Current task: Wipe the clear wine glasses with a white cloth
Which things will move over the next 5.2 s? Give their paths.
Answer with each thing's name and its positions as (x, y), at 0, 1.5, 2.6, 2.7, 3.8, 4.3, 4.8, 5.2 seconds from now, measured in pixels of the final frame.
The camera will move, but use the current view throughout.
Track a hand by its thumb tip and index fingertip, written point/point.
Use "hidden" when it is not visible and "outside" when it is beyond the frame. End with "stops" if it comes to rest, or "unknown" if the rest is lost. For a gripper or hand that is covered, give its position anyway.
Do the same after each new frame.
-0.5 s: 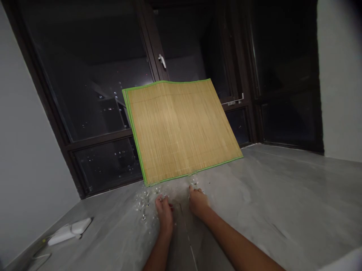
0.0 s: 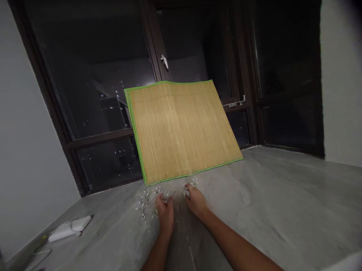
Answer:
white cloth: (187, 193) (184, 193) (182, 193) (183, 192) (181, 195) (179, 197) (176, 206) (177, 203)
clear wine glass: (166, 196) (173, 196) (176, 197) (177, 196) (176, 198) (174, 198) (174, 204) (176, 202)
left hand: (169, 196)/(163, 194) (171, 193)/(170, 195) (174, 194)/(173, 201) (173, 194)/(174, 201) (172, 194)/(173, 201) (167, 194)/(173, 203) (168, 194)/(173, 199) (174, 194)/(176, 202)
right hand: (188, 196)/(185, 186) (182, 195)/(183, 184) (182, 198)/(180, 186) (184, 197)/(180, 187) (180, 197)/(180, 182) (177, 198)/(177, 182) (172, 216)/(170, 191) (173, 214)/(172, 189)

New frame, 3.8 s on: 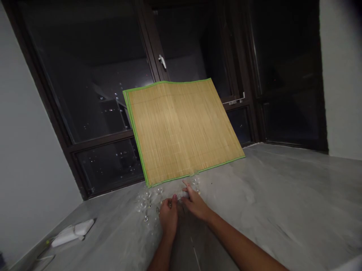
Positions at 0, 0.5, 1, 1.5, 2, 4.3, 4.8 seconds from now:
white cloth: (183, 196) (181, 198) (179, 207) (179, 204) (177, 206) (171, 223) (180, 208)
clear wine glass: (179, 199) (176, 199) (177, 205) (179, 203) (175, 205) (173, 201) (181, 190)
clear wine glass: (143, 205) (143, 205) (143, 205) (143, 205) (143, 205) (136, 209) hidden
left hand: (174, 195)/(176, 202) (169, 195)/(175, 204) (170, 196)/(176, 200) (176, 195)/(179, 203) (172, 194)/(176, 199) (130, 209)/(130, 208) unknown
right hand: (183, 198)/(182, 182) (179, 199)/(179, 183) (175, 218)/(172, 192) (176, 215)/(174, 190) (174, 203)/(176, 190) (170, 237)/(164, 207) (178, 217)/(178, 198)

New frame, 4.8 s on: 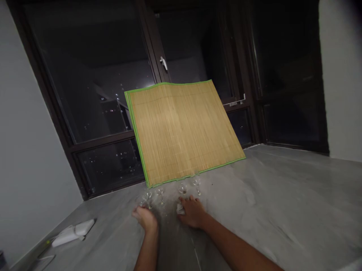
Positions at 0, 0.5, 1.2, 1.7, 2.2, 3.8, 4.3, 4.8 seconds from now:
white cloth: (180, 209) (181, 207) (182, 206) (181, 201) (179, 198) (177, 204) (182, 192) (175, 207)
clear wine glass: hidden hidden (149, 201) (156, 200) (173, 200) (175, 204) (181, 193) (171, 205)
right hand: (178, 218)/(179, 199) (179, 216)/(181, 199) (181, 213)/(182, 199) (183, 207)/(179, 189) (184, 205)/(176, 189) (175, 210)/(172, 190) (185, 196)/(182, 182) (177, 214)/(171, 197)

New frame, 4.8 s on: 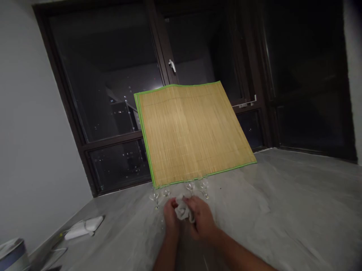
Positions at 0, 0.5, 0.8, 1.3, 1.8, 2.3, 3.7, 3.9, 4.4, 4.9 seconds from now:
white cloth: (183, 209) (184, 215) (189, 206) (192, 204) (193, 202) (189, 199) (190, 198) (193, 198) (185, 204) (188, 205)
clear wine glass: (181, 206) (199, 198) (206, 193) (209, 190) stops
clear wine glass: (166, 193) (166, 193) (169, 196) (169, 196) (170, 196) hidden (182, 198) (184, 201) (183, 204) (186, 203)
right hand: (185, 216)/(179, 198) (189, 220)/(183, 202) (195, 210)/(190, 195) (195, 205)/(190, 194) (195, 206)/(190, 194) (191, 204)/(188, 184) (194, 201)/(189, 184) (192, 198)/(191, 183) (184, 215)/(183, 189) (185, 215)/(181, 191)

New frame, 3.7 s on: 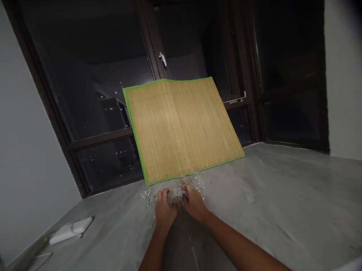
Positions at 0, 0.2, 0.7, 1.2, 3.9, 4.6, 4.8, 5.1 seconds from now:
white cloth: (181, 194) (184, 194) (176, 200) (178, 201) (180, 206) (184, 206) (183, 207) (182, 209)
clear wine glass: (174, 195) (175, 197) (174, 200) (177, 200) (184, 192) stops
clear wine glass: (147, 194) (147, 194) (147, 194) (147, 194) (145, 195) (152, 196) (156, 195) (158, 195)
left hand: (171, 204)/(171, 192) (173, 203)/(173, 192) (173, 205)/(172, 195) (178, 207)/(179, 197) (145, 204)/(136, 201) (152, 200)/(150, 197) (157, 200)/(155, 197) (160, 200)/(158, 196)
right hand: (185, 197)/(180, 180) (183, 195)/(182, 179) (175, 211)/(174, 186) (175, 211)/(172, 188) (183, 211)/(180, 206) (182, 212)/(184, 205) (184, 215)/(184, 206) (184, 217)/(182, 208)

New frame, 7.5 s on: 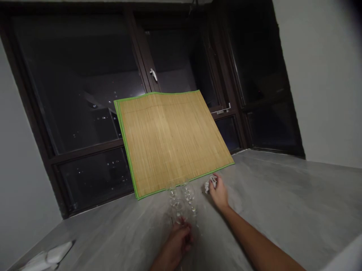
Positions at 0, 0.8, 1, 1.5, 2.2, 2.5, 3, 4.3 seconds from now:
white cloth: (211, 184) (206, 187) (205, 188) (204, 188) stops
clear wine glass: (173, 193) (173, 193) (173, 193) (175, 194) (169, 219) (142, 214) (135, 210) (136, 211)
clear wine glass: (175, 202) (175, 202) (175, 202) (177, 202) (165, 231) (139, 226) (132, 223) (129, 227)
clear wine glass: (179, 218) (180, 214) (180, 215) (181, 208) (160, 249) (135, 238) (129, 236) (120, 247)
left hand: (193, 228)/(188, 221) (188, 236)/(183, 213) (190, 236)/(186, 211) (193, 225)/(186, 205) outside/(182, 241) (149, 249)/(154, 229) (144, 242)/(147, 226) (135, 258)/(139, 239)
right hand: (212, 181)/(213, 175) (207, 184)/(207, 178) (206, 185)/(206, 179) (205, 186)/(205, 179) stops

